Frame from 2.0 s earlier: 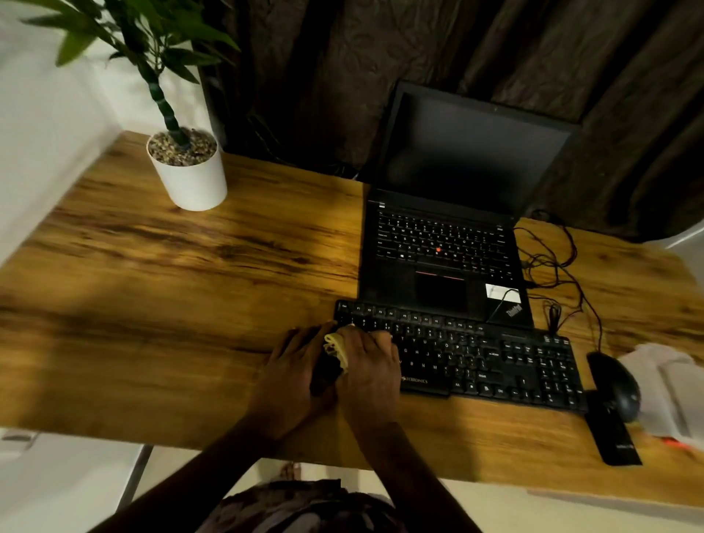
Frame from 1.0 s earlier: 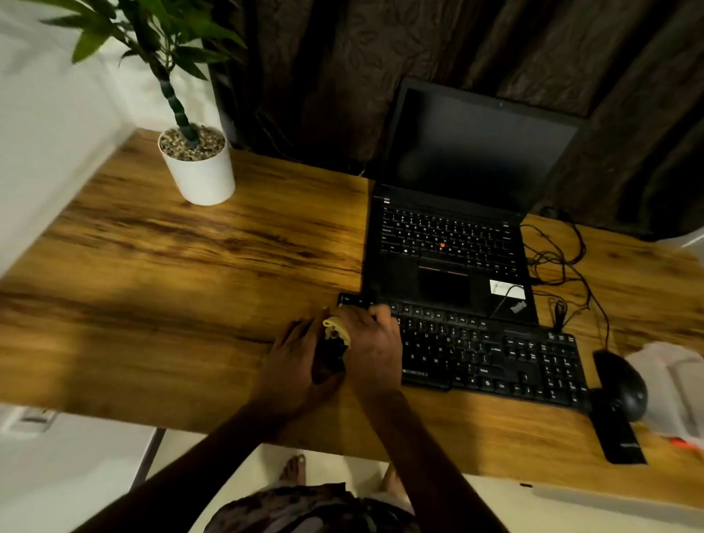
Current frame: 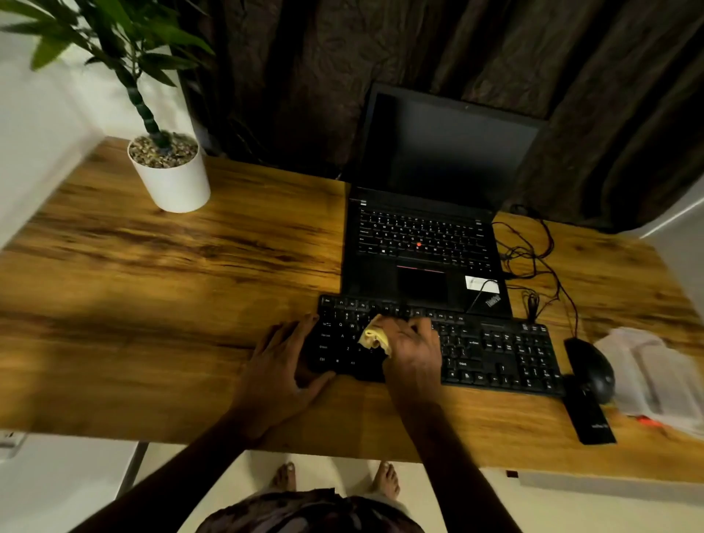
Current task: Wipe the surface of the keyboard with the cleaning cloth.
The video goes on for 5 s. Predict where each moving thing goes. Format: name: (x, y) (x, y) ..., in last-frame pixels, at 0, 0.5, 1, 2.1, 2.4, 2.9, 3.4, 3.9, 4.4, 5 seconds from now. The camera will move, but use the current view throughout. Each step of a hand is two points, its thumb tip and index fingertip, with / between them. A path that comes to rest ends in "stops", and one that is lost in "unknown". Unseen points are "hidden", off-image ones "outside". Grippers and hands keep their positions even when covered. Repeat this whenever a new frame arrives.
yellow cleaning cloth: (375, 336) (403, 340) (431, 344) (445, 324) (437, 327) (450, 328) (426, 325) (396, 320) (368, 317) (326, 320)
left hand: (334, 372)/(310, 311) (334, 371)/(319, 320) (334, 371)/(320, 319) (334, 372)/(319, 319) (336, 370)/(320, 319) (334, 372)/(320, 320) (334, 371)/(320, 319) (334, 370)/(321, 319) (334, 371)/(320, 321) (333, 372)/(314, 325)
right hand: (403, 352)/(384, 327) (428, 365)/(414, 331) (455, 373)/(438, 335) (450, 354)/(457, 326) (451, 362)/(450, 326) (461, 363)/(461, 329) (439, 354)/(437, 323) (414, 352)/(410, 316) (384, 344)/(380, 312) (342, 333)/(319, 301)

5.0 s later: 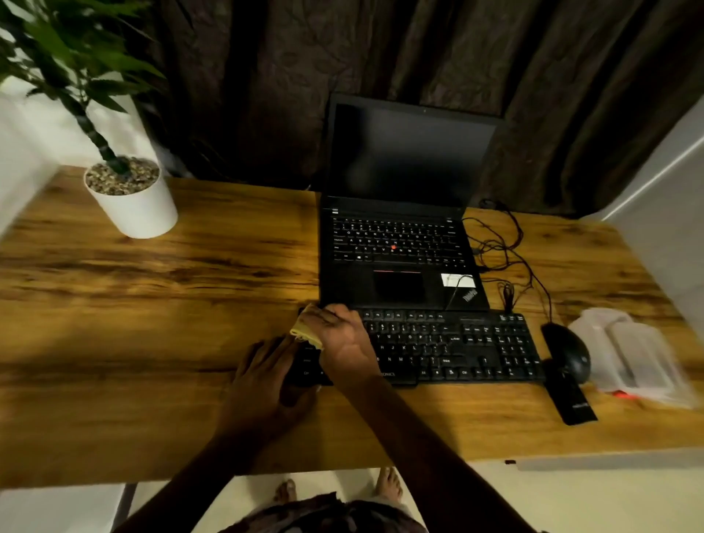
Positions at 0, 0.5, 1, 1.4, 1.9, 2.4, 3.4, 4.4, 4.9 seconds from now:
yellow cleaning cloth: (307, 333) (391, 329) (441, 346) (439, 370) (476, 381) (472, 384) (468, 364) (473, 353) (464, 350)
left hand: (318, 385)/(295, 339) (319, 385)/(300, 332) (320, 387)/(301, 333) (326, 392)/(308, 333) (446, 423)/(440, 374) (444, 418)/(439, 372) (429, 412)/(433, 371) (427, 408)/(432, 370) (424, 406)/(432, 371)
right hand: (325, 343)/(299, 315) (408, 358)/(387, 323) (461, 387)/(447, 340) (436, 396)/(446, 361) (478, 399)/(479, 371) (473, 400)/(471, 376) (477, 400)/(475, 359) (484, 396)/(479, 349) (481, 384)/(470, 344)

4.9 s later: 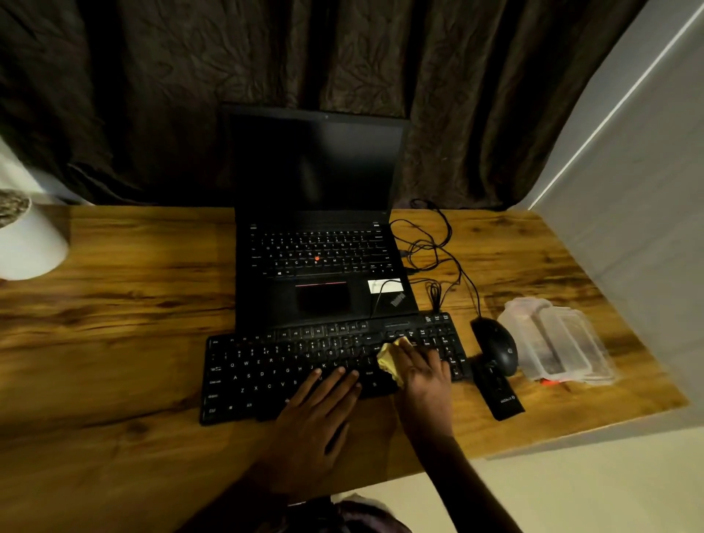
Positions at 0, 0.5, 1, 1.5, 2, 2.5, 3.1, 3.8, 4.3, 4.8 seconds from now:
yellow cleaning cloth: (392, 358) (384, 356) (388, 352) (390, 350) (402, 351) (404, 377) (422, 394) (448, 388) (454, 386) (439, 390)
left hand: (350, 425)/(357, 386) (337, 424)/(356, 388) (333, 429)/(355, 389) (336, 430)/(357, 388) (334, 424)/(357, 388) (341, 433)/(355, 394) (333, 429)/(357, 388) stops
right hand: (410, 391)/(397, 351) (404, 390)/(389, 349) (402, 400)/(388, 352) (405, 392)/(390, 347) (422, 386)/(404, 345) (411, 418)/(409, 369) (420, 428)/(425, 390) (447, 407)/(453, 383) (458, 403)/(459, 379) (447, 408)/(446, 383)

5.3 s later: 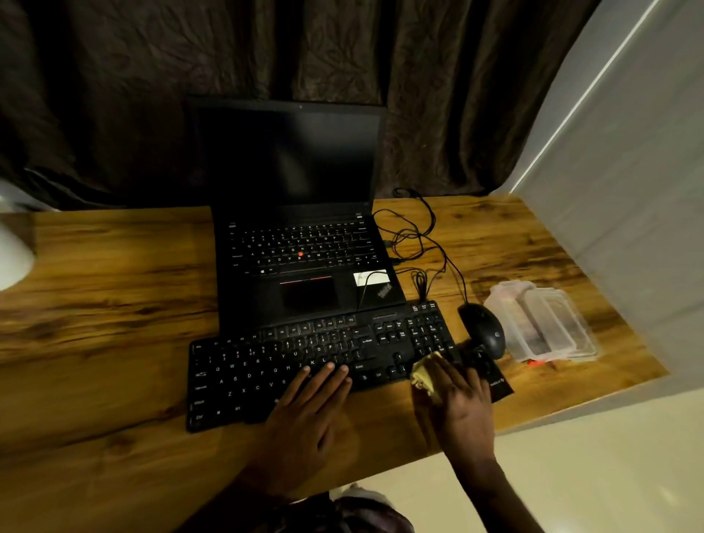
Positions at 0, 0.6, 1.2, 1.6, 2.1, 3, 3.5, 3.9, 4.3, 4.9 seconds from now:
yellow cleaning cloth: (425, 374) (420, 370) (437, 360) (431, 361) (432, 361) (438, 359) (434, 358) (437, 353) (428, 352) (438, 348)
right hand: (419, 392)/(429, 367) (430, 389)/(424, 365) (454, 381)/(441, 357) (447, 374)/(437, 356) (445, 377)/(437, 359) (452, 377)/(445, 354) (439, 376)/(444, 352) (440, 374)/(443, 347) (431, 380)/(435, 347) (438, 379)/(445, 346)

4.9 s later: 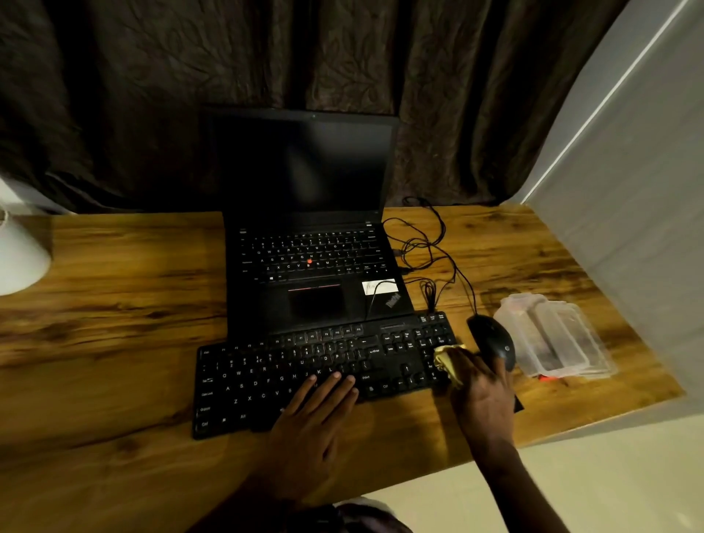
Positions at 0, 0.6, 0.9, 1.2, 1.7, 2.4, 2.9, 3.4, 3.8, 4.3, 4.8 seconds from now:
yellow cleaning cloth: (447, 360) (425, 368) (444, 362) (427, 367) (445, 359) (423, 357) (422, 354) (432, 351) (429, 353) (432, 347) (431, 342)
right hand: (446, 392)/(453, 358) (420, 401)/(426, 362) (440, 393)/(446, 358) (428, 399)/(433, 364) (451, 392)/(453, 358) (438, 391)/(428, 351) (442, 387)/(429, 351) (453, 382)/(440, 347) (453, 384)/(437, 349) (451, 381)/(439, 343) (453, 371)/(438, 339)

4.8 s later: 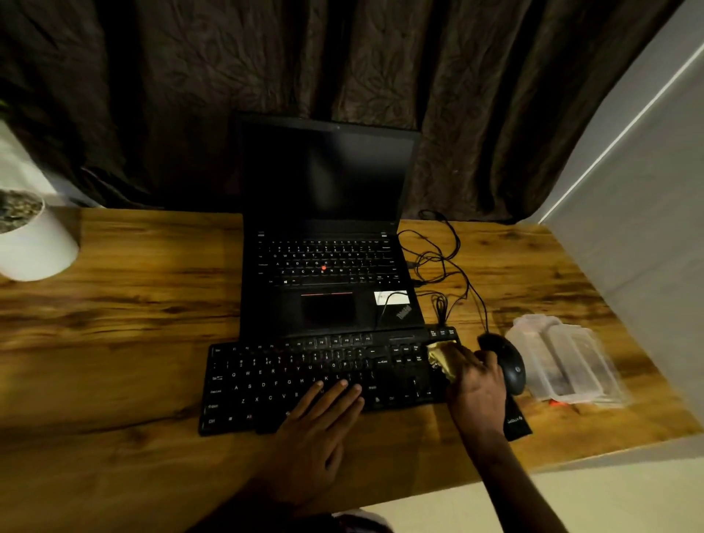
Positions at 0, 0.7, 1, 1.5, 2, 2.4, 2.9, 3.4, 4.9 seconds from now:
yellow cleaning cloth: (440, 357) (422, 360) (443, 350) (442, 343) (427, 341) (441, 339) (402, 349) (439, 353) (271, 374)
left hand: (341, 443)/(360, 401) (340, 446)/(360, 401) (340, 445)/(359, 401) (341, 442)/(359, 400) (339, 442)/(358, 401) (342, 439)/(359, 401) (339, 444)/(359, 400) (343, 439)/(358, 398) (224, 435)/(210, 361)
right hand: (461, 388)/(447, 354) (441, 389)/(425, 355) (461, 377)/(453, 349) (458, 382)/(457, 355) (438, 377)/(433, 344) (456, 379)/(454, 342) (415, 379)/(405, 337) (454, 386)/(443, 340) (241, 418)/(244, 371)

